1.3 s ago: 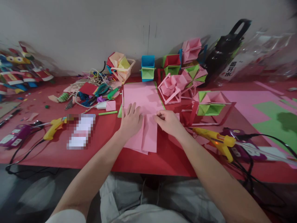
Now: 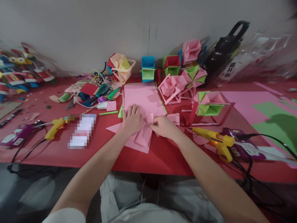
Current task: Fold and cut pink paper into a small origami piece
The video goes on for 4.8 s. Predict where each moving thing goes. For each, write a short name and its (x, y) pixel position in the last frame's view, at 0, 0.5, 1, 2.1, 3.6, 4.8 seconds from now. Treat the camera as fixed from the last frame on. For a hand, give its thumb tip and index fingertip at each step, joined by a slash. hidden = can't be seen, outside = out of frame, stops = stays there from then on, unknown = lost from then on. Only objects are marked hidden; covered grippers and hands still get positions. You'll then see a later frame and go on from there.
pink paper sheet: (138, 129) (138, 128) (139, 118) stops
left hand: (140, 115)/(139, 107) (140, 115)/(139, 107) (137, 114)/(136, 106) (137, 113)/(135, 105) (137, 113)/(136, 106) (138, 117)/(133, 111)
right hand: (151, 125)/(158, 131) (147, 127)/(156, 135) (148, 121)/(154, 128) (151, 119)/(156, 125) (152, 128)/(158, 131) (154, 119)/(153, 111)

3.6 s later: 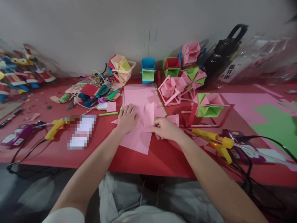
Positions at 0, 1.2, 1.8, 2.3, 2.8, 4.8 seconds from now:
teal-handled scissors: (102, 92) (102, 92) (102, 92) (102, 92) (102, 89) (104, 86)
left hand: (137, 114)/(136, 107) (138, 118)/(133, 112) (128, 114)/(131, 113) (104, 95)/(100, 89) (104, 94)/(99, 90) (110, 93)/(104, 92)
right hand: (152, 129)/(157, 133) (153, 120)/(152, 112) (151, 125)/(150, 127) (149, 126)/(150, 126) stops

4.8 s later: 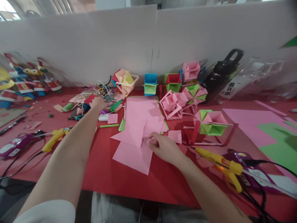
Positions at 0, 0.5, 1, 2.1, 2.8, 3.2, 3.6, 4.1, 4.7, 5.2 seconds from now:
pink paper sheet: (138, 131) (138, 133) (138, 133) (136, 119) (131, 117) stops
teal-handled scissors: (106, 98) (142, 107) (160, 129) (158, 130) (154, 136) stops
left hand: (112, 104)/(106, 103) (136, 109)/(140, 104) (153, 126)/(159, 127) (127, 109)/(122, 114) (121, 106)/(117, 113) (123, 108)/(119, 114) stops
right hand: (151, 143)/(150, 141) (157, 127)/(155, 120) (158, 133)/(159, 136) (150, 141)/(158, 135) (149, 140)/(158, 142) (149, 140)/(158, 142) (150, 141)/(157, 143) (150, 141)/(158, 144) stops

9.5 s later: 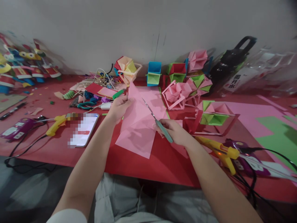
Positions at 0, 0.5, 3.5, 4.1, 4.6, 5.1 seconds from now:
left hand: (135, 100)/(133, 104) (136, 100)/(134, 103) (138, 103)/(136, 106) (138, 102)/(136, 105) (143, 107)/(138, 110) (144, 107)/(139, 111)

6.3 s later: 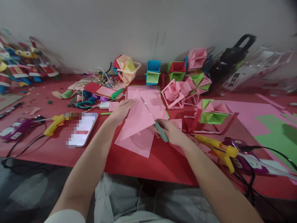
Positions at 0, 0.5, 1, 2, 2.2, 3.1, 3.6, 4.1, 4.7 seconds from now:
pink paper sheet: (137, 118) (136, 118) (135, 116) (138, 119) (138, 119) (138, 119) (137, 119) (139, 123) (139, 124)
left hand: (138, 100)/(137, 106) (139, 98)/(135, 107) (137, 97)/(132, 106) (141, 101)/(133, 109) (142, 101)/(133, 109) (143, 100)/(135, 109) (143, 100)/(135, 109) (145, 104)/(137, 112) (145, 105)/(141, 111)

